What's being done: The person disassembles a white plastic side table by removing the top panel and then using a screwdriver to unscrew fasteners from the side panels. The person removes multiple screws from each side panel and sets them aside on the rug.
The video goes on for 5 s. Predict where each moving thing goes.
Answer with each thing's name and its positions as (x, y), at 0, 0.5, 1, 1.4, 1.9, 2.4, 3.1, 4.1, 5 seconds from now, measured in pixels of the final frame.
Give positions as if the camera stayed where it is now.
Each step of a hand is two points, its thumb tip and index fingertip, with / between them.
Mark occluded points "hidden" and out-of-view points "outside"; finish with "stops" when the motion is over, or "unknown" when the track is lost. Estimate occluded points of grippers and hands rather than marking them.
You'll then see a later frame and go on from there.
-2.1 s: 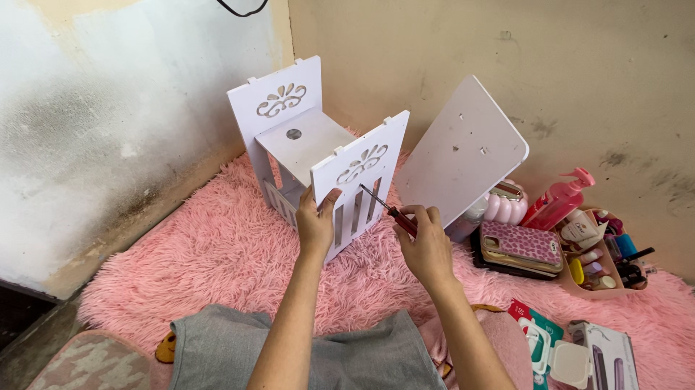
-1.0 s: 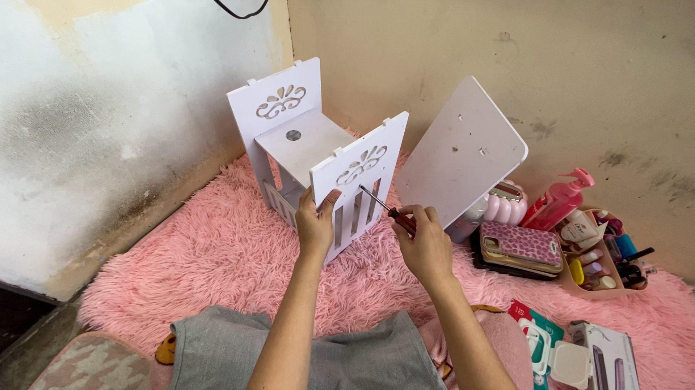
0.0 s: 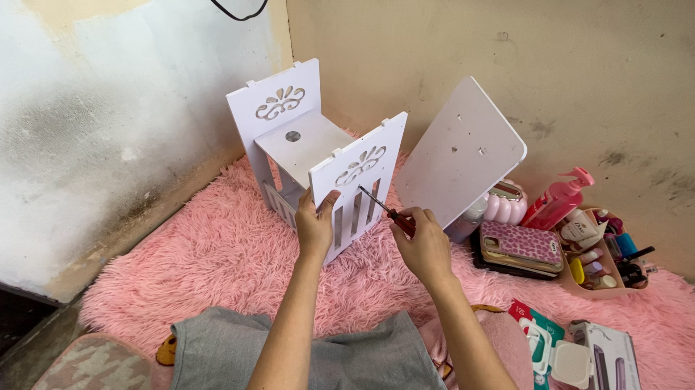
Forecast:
red-handled screwdriver: (390, 212) (393, 212) (392, 199) (378, 197) (372, 197) (382, 196) (407, 226) (413, 224) (408, 198)
left hand: (337, 193)/(331, 186) (337, 193)/(330, 184) (337, 195)/(331, 188) (337, 194)/(330, 186) (336, 195)/(330, 186) (336, 194)/(329, 185) (336, 194)/(328, 185) (332, 193)/(328, 192) (318, 193)/(316, 191)
right hand: (394, 226)/(404, 216) (398, 227)/(405, 214) (379, 200)/(381, 207) (365, 188)/(368, 199) (360, 185)/(360, 195) (367, 189)/(370, 201) (394, 225)/(396, 235) (402, 225)/(404, 233) (395, 199)/(394, 208)

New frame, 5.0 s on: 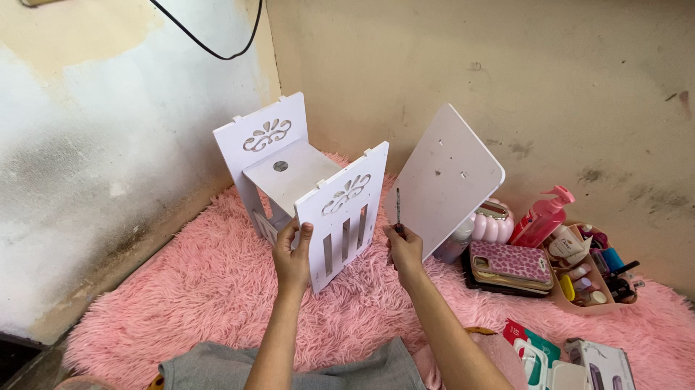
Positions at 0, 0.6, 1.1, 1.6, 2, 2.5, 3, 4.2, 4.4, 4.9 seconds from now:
red-handled screwdriver: (399, 225) (351, 210) (298, 205) (330, 190) (353, 182) (360, 202) (381, 279) (371, 298) stops
left hand: (309, 225)/(307, 223) (281, 208)/(280, 205) (283, 204)/(286, 205) (300, 209)/(295, 206) (309, 212)/(300, 210) (310, 213)/(300, 213) (311, 238)/(308, 226) (291, 261)/(266, 261) (272, 249)/(231, 262) (240, 205)/(236, 203)
right hand: (386, 227)/(385, 236) (348, 189)/(353, 203) (321, 189)/(332, 203) (355, 175)/(365, 185) (368, 163)/(385, 180) (390, 183)/(372, 188) (384, 273)/(382, 274) (373, 263)/(385, 246) (364, 254)/(379, 230) (355, 228)/(366, 210)

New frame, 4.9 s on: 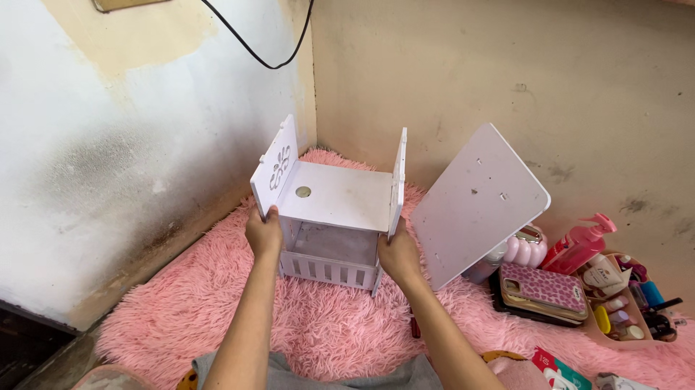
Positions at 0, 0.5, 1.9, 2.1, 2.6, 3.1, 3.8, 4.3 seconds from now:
white plastic side table: (332, 207) (339, 205) (341, 204) (342, 203) (346, 205) (345, 206) (341, 197) (350, 194)
left hand: (274, 205)/(270, 203) (279, 209)/(276, 202) (311, 267)/(294, 230) (281, 227)/(266, 210) (265, 181)/(266, 177) (273, 194)/(269, 182) (294, 221)/(269, 206) (323, 239)/(296, 217)
right hand: (384, 235)/(395, 218) (394, 228)/(401, 222) (393, 211)/(417, 194) (379, 222)/(408, 210) (356, 221)/(388, 209) (360, 225)/(391, 209) (379, 197)/(380, 181) (386, 183)/(380, 175)

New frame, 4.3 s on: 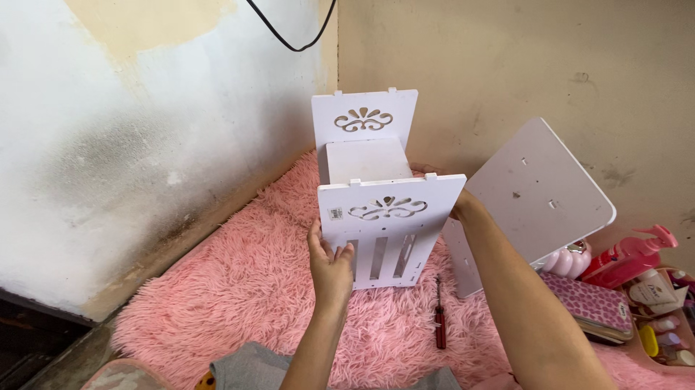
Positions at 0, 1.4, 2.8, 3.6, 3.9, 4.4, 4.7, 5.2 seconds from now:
red-handled screwdriver: (440, 312) (444, 307) (418, 286) (404, 287) stops
small metal screw: (383, 229) (383, 229) (383, 229) (391, 250) stops
left hand: (348, 246)/(318, 218) (333, 227)/(329, 223) (330, 222)/(327, 227) stops
right hand: (417, 180)/(409, 170) (433, 315)/(441, 306) (408, 284)/(416, 270) (395, 278)/(394, 271) (394, 276)/(396, 270) (390, 279)/(398, 266) (397, 280)/(398, 270) (392, 280)/(395, 271)

